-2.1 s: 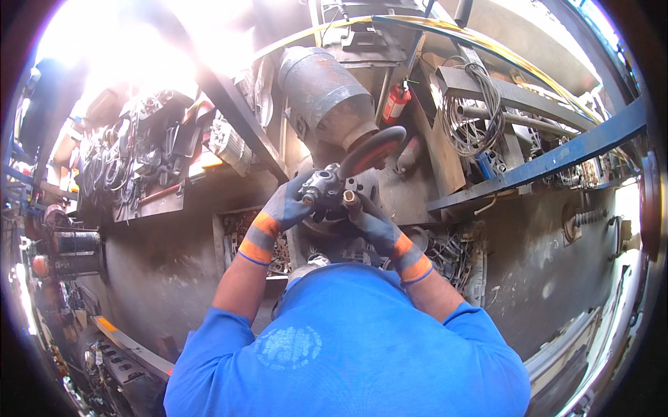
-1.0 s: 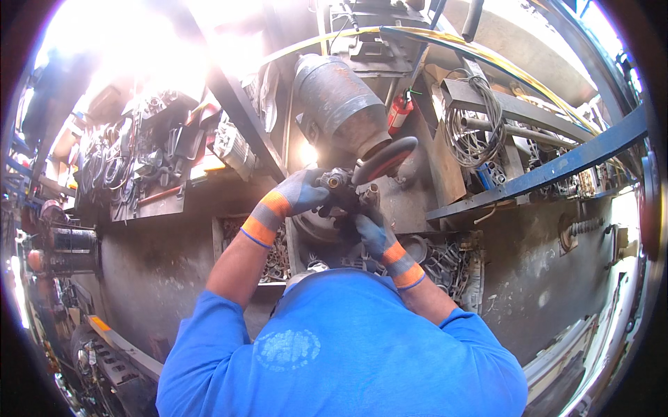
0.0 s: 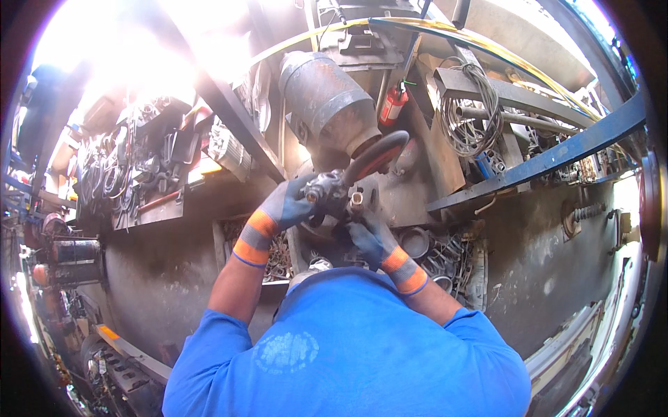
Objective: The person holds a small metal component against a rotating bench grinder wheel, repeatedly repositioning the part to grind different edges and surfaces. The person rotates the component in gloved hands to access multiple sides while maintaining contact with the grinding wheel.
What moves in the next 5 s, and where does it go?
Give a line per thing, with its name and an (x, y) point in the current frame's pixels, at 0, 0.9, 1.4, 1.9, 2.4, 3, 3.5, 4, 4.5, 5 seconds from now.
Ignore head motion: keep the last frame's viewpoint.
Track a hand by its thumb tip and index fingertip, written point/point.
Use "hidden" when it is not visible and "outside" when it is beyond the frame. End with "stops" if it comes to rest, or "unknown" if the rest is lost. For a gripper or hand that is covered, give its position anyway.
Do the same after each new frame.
metal valve assembly with fittings and bracket: (332, 195) (337, 193) (331, 186) (331, 188) (334, 190) (335, 193) (334, 211) (326, 192) stops
left hand: (319, 198)/(327, 180) (325, 195)/(320, 175) (322, 194)/(313, 172) (324, 194)/(315, 172) (318, 192)/(318, 178) (326, 193)/(313, 173) (329, 227)/(312, 198) (328, 207)/(298, 175) (326, 202)/(299, 173) (332, 195)/(302, 184)
right hand: (349, 225)/(337, 208) (344, 212)/(333, 202) (339, 203)/(329, 199) (338, 203)/(330, 199) (338, 210)/(331, 203) (336, 197)/(328, 196) (328, 217)/(315, 220) (348, 200)/(336, 199) (339, 206)/(336, 198) (346, 191)/(335, 192)

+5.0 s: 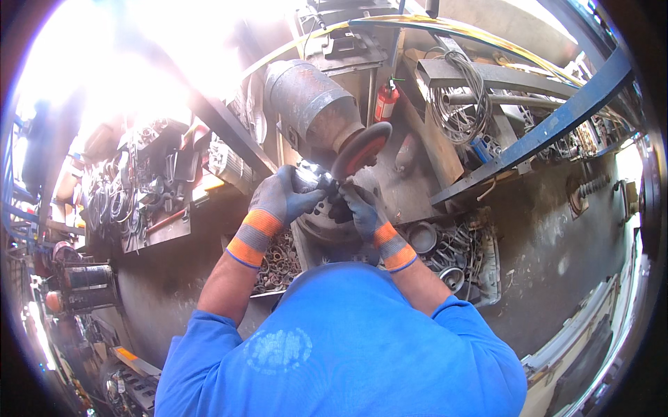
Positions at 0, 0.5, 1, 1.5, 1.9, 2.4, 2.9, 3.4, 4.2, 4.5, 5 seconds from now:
metal valve assembly with fittings and bracket: (323, 186) (324, 183) (315, 198) (337, 219) (354, 224) (338, 244) (339, 244) (349, 247) (386, 239) (382, 246) (384, 244)
left hand: (326, 192)/(298, 185) (326, 190)/(304, 192) (317, 208)/(293, 189) (338, 220)/(335, 212) (357, 227)/(359, 209) (347, 229)/(349, 217) (320, 243)/(332, 226) (362, 220)/(367, 202) (401, 218)/(404, 206) (399, 233)/(403, 222) (373, 230)/(380, 221)
right hand: (341, 188)/(331, 190) (345, 185)/(332, 189) (329, 205)/(320, 208) (359, 213)/(356, 211) (373, 224)/(373, 218) (364, 232)/(362, 230) (348, 247)/(329, 238) (361, 268)/(351, 244) (410, 222)/(393, 220) (407, 230)/(399, 228) (404, 225)/(393, 218)

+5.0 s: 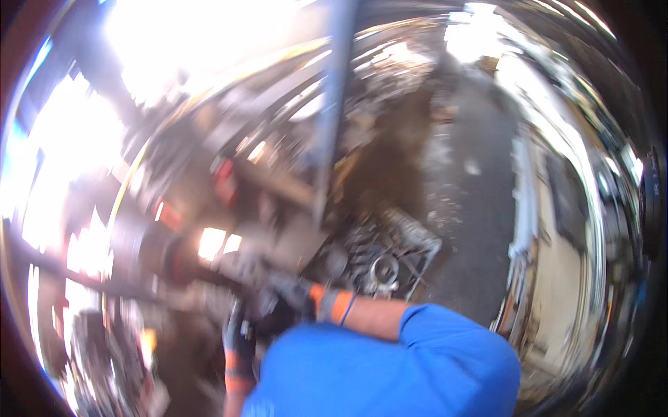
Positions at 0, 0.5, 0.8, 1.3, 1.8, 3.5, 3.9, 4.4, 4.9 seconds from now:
metal valve assembly with fittings and bracket: (267, 311) (228, 324) (215, 315) (218, 325) (211, 302) (221, 315) (217, 307) stops
left hand: (241, 310)/(246, 299) (242, 340)/(199, 324) (227, 331)/(193, 318) (226, 334)/(186, 321) (216, 321)/(192, 307) (229, 332)/(198, 312) (228, 323)/(201, 304) stops
right hand: (273, 284)/(262, 286) (239, 290)/(229, 303) (224, 289)/(214, 297) (226, 308)/(215, 307) (222, 288)/(215, 291) (230, 312)/(224, 310) (222, 305)/(224, 306) stops

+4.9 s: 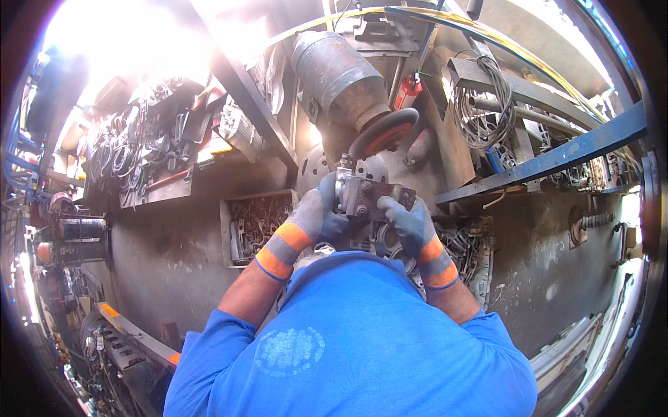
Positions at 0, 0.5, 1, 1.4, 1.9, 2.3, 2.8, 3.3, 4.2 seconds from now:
metal valve assembly with fittings and bracket: (364, 197) (361, 190) (355, 198) (346, 208) (341, 195) (341, 191) (340, 190) (346, 183) (339, 191)
left hand: (358, 217)/(345, 175) (344, 213)/(331, 180) (345, 223)/(331, 191) (313, 193)/(334, 191) (325, 169)/(332, 168) (329, 160)/(332, 166) (328, 164)/(318, 175) (332, 165)/(325, 174) (336, 182)/(317, 186)
right hand: (384, 203)/(374, 204) (389, 203)/(371, 191) (385, 208)/(364, 202) (381, 217)/(366, 208) (365, 196)/(372, 171) (352, 195)/(365, 172) (347, 194)/(353, 173) (361, 176)/(339, 181) (338, 194)/(331, 189)

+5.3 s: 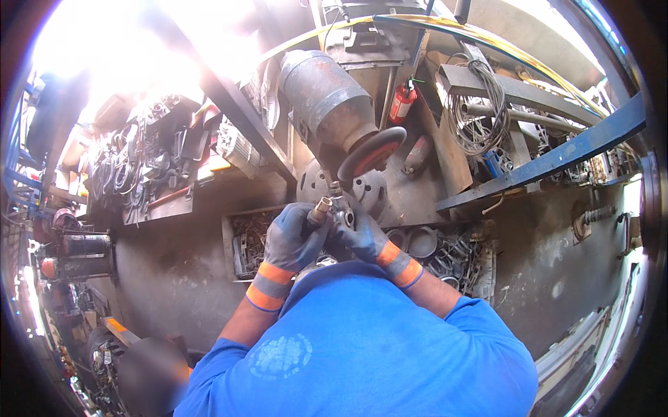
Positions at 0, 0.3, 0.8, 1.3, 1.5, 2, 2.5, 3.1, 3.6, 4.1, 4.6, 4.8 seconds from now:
left hand: (326, 220)/(313, 214) (312, 221)/(312, 208) (298, 212)/(300, 212) (296, 208)/(300, 212) (295, 206)/(298, 210) (302, 199)/(303, 201) (307, 201)/(306, 197) (299, 204)/(307, 191) (306, 200)/(312, 188) stops
right hand: (334, 224)/(329, 203) (361, 216)/(330, 214) (374, 194)/(341, 200) (363, 192)/(333, 213) (365, 190)/(330, 216) (379, 184)/(330, 192) (385, 187)/(334, 188) (360, 194)/(334, 191) (370, 190)/(337, 186) (367, 194)/(333, 190) (367, 191)/(336, 186) (363, 190)/(329, 186)

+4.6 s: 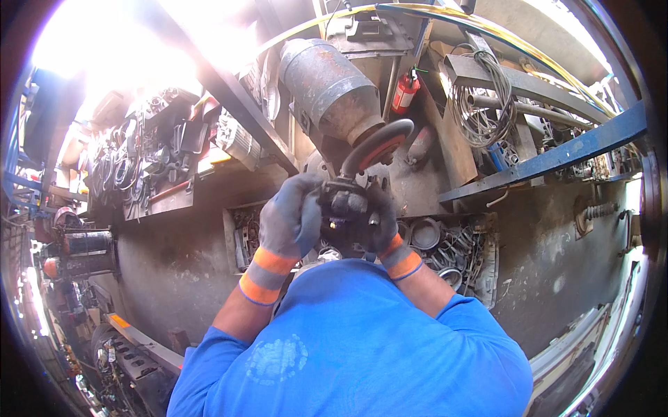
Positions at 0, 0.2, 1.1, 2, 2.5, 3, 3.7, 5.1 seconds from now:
metal valve assembly with fittings and bracket: (344, 202) (340, 200) (349, 224) (347, 207) (345, 205) (345, 205) (345, 204) (352, 204)
left hand: (303, 197)/(313, 184) (305, 195)/(310, 182) (322, 204)/(339, 199) (323, 176)/(332, 180) (328, 175)/(330, 168) (326, 176)/(328, 168) (324, 174)/(329, 172) (326, 181)/(326, 174)
right hand: (371, 185)/(340, 180) (367, 184)/(332, 180) (350, 211)/(347, 199) (371, 210)/(356, 196) (355, 226)/(363, 190) (354, 226)/(361, 191) (355, 226)/(363, 190) (381, 206)/(371, 201)

